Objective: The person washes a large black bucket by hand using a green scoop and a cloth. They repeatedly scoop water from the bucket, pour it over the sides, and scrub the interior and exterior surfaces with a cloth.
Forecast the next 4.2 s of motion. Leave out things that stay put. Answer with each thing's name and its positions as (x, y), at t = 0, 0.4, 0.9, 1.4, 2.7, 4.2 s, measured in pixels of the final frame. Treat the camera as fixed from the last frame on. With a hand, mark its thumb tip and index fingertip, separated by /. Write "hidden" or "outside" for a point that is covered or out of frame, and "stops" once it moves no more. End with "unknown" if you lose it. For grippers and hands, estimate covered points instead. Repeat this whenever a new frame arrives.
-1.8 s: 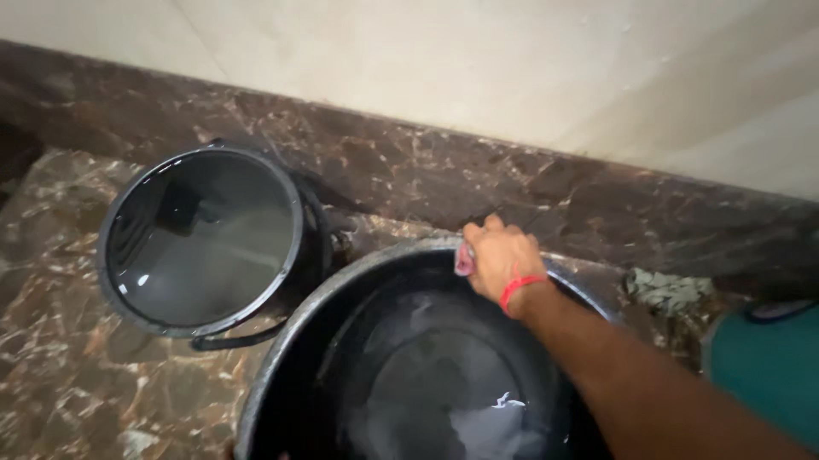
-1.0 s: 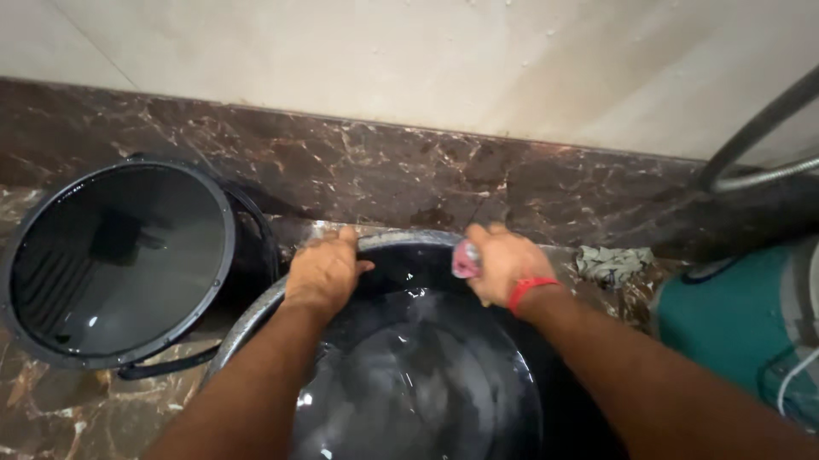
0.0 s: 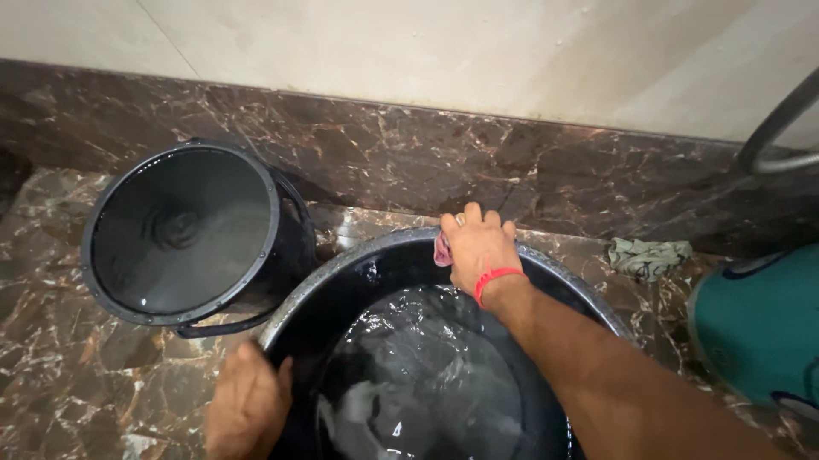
large black tub: (435, 371) (464, 368) (471, 363) (440, 362) (443, 367) (446, 375)
multicolored cloth: (444, 248) (458, 357) (395, 340) (454, 234) (370, 213) (447, 214)
left hand: (289, 357)/(252, 341) (375, 258)/(355, 236) (375, 253)/(352, 243) (374, 258)/(352, 249) (339, 270)/(309, 267) (359, 293)/(336, 255)
right hand: (459, 266)/(446, 224) (463, 371)/(477, 321) (416, 321)/(399, 313) (444, 218)/(453, 215) (374, 216)/(385, 218) (447, 207)/(454, 227)

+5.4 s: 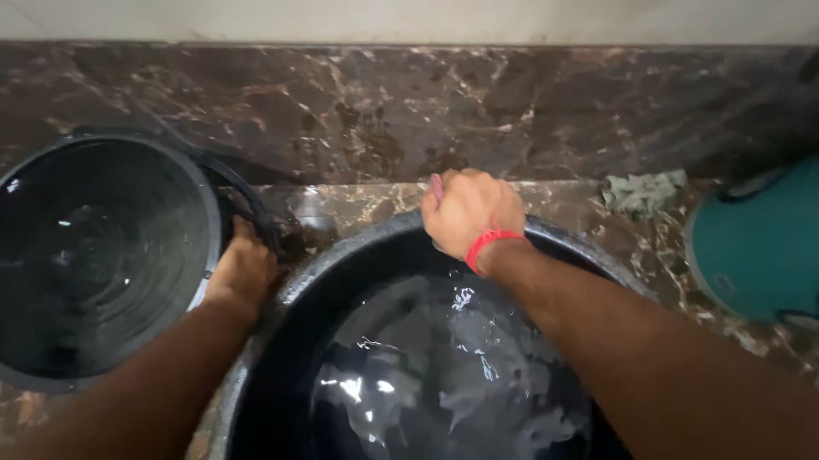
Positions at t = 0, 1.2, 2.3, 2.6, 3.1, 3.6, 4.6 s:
large black tub: (448, 358) (452, 349) (491, 374) (510, 374) (497, 373) (476, 363) (450, 362)
multicolored cloth: (436, 189) (433, 192) (531, 248) (480, 408) (413, 349) (394, 218) (348, 208)
small black bucket with handle: (109, 258) (47, 262) stops
left hand: (263, 287)/(267, 261) (394, 236)/(366, 235) (395, 240)/(358, 242) (395, 240)/(358, 241) (392, 246)/(356, 247) (380, 247)/(351, 242) (297, 271)/(268, 283)
right hand: (433, 182)/(447, 200) (422, 190)/(438, 203) (527, 281)/(524, 258) (487, 386)/(497, 394) (444, 333)/(417, 320) (394, 224)/(410, 209) (339, 208)/(361, 199)

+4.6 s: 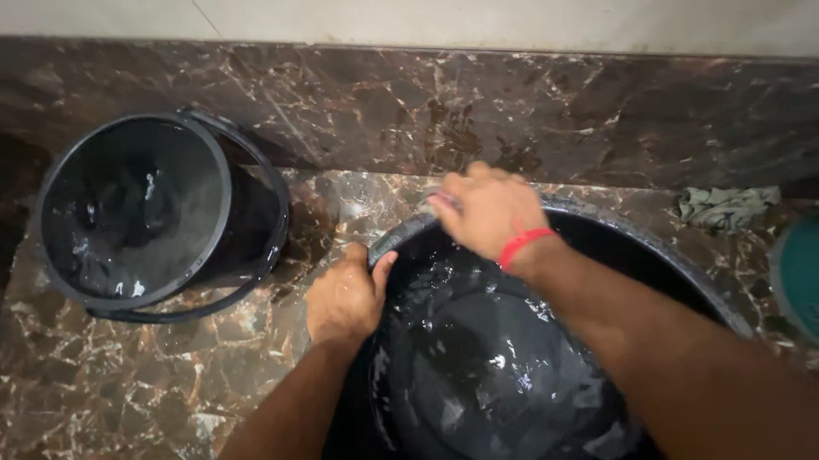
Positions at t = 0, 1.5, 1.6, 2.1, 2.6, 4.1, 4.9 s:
large black tub: (531, 351) (590, 344) (588, 343) (586, 329) (571, 335) (562, 325) (537, 347)
multicolored cloth: (445, 201) (346, 305) (370, 268) (697, 185) (409, 195) (480, 170) (590, 193)
left hand: (393, 255)/(363, 265) (381, 326)/(360, 331) (382, 320)/(357, 333) (392, 303)/(366, 321) (428, 257)/(409, 238) (466, 215)/(452, 196) (436, 252)/(403, 236)
right hand: (439, 200)/(455, 193) (346, 316)/(347, 297) (376, 276)/(379, 264) (675, 166)/(697, 177) (404, 199)/(411, 198) (473, 172)/(485, 172) (584, 194)/(603, 192)

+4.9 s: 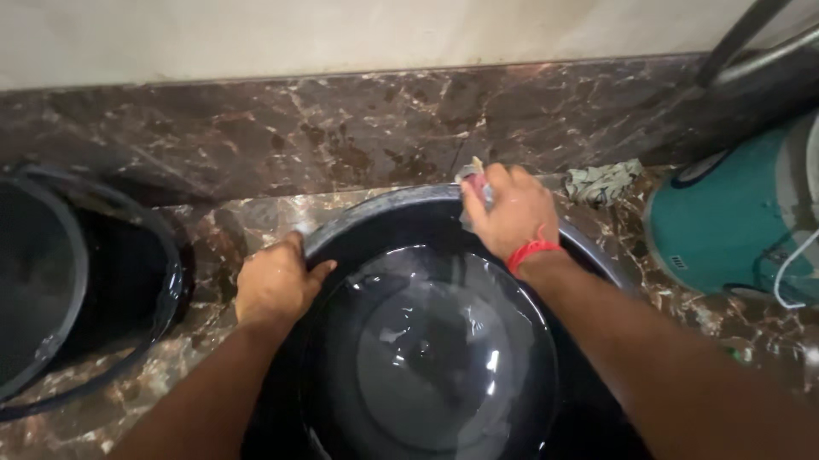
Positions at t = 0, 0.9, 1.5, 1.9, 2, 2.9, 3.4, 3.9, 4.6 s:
large black tub: (448, 345) (446, 362) (451, 364) (455, 369) (470, 384) (460, 366) (497, 377) (496, 357) (478, 367)
multicolored cloth: (475, 189) (375, 378) (455, 409) (513, 431) outside (560, 355) (477, 347) (347, 455) outside
left hand: (336, 267)/(301, 255) (306, 290)/(278, 270) (312, 290)/(280, 277) (320, 295)/(314, 252) (337, 314)/(347, 268) outside/(443, 451) outside/(444, 453) outside outside
right hand: (468, 191)/(487, 187) (396, 353)/(374, 349) (391, 443)/(389, 399) outside/(493, 438) outside/(476, 454) (563, 398)/(554, 356) (472, 343)/(503, 329) outside/(348, 445) outside

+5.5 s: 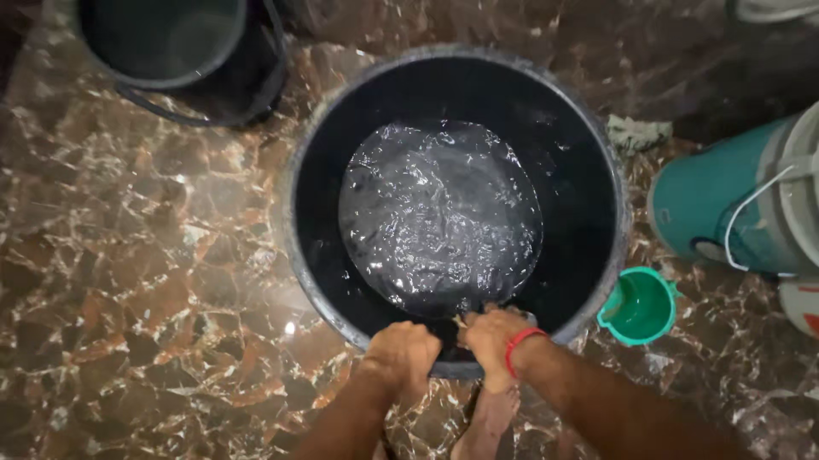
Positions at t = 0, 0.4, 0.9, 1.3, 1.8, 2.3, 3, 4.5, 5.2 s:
large black tub: (457, 211) (431, 229) (370, 179) (337, 164) (362, 187) (451, 256) (462, 287) (471, 281) (471, 281)
multicolored cloth: (471, 325) hidden hidden hidden hidden (479, 368) (490, 407) (443, 263) (431, 260)
green plastic scoop: (637, 305) (637, 305) (637, 305) (637, 305) (637, 305) (637, 305) (637, 305) (637, 305) (655, 277)
left hand: (424, 374)/(421, 364) (409, 378)/(427, 350) (344, 289)/(345, 272) (286, 272)/(294, 255) (318, 343)/(323, 323) (384, 437)/(394, 403) (407, 453)/(412, 421) (455, 266)/(431, 250) (445, 267)/(421, 249)
right hand: (490, 374)/(467, 349) (521, 363)/(493, 336) (446, 250)/(445, 237) (357, 227)/(366, 212) (370, 320)/(378, 301) (442, 449)/(452, 415) (459, 457)/(455, 430) (640, 299)/(679, 277) (687, 306)/(699, 284)

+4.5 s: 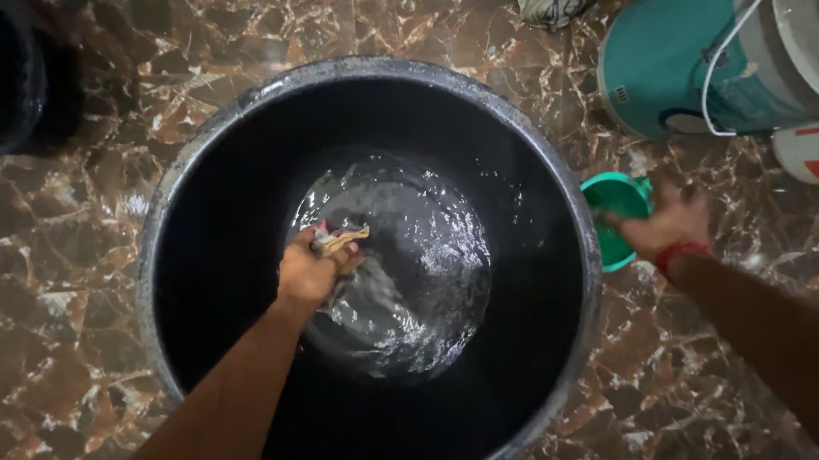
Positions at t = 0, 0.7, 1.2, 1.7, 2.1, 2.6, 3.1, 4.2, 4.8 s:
large black tub: (371, 268) (371, 268) (362, 286) (345, 245) (346, 251) (352, 275) (370, 255) (318, 247) (318, 247)
multicolored cloth: (338, 245) (316, 250) (221, 265) (137, 211) (139, 204) (148, 211) (133, 214) (460, 114) (609, 150)
green plastic scoop: (614, 221) (629, 204) (739, 188) (385, 224) (418, 192) (395, 306) (302, 337) (681, 159) (648, 207)
left hand: (352, 248)/(320, 229) (334, 258)/(302, 236) (240, 271)/(193, 245) (147, 217)/(100, 206) (107, 208)/(69, 198) (140, 212)/(70, 206) (134, 218)/(73, 213) (496, 109)/(433, 74) (638, 138)/(579, 123)
right hand: (611, 215)/(660, 172) (675, 214)/(688, 178) (712, 229)/(715, 175) (456, 215)/(447, 177) (469, 232)/(473, 211) (406, 358)/(436, 355) (353, 365)/(356, 374) (739, 236)/(681, 252) (650, 249)/(631, 259)

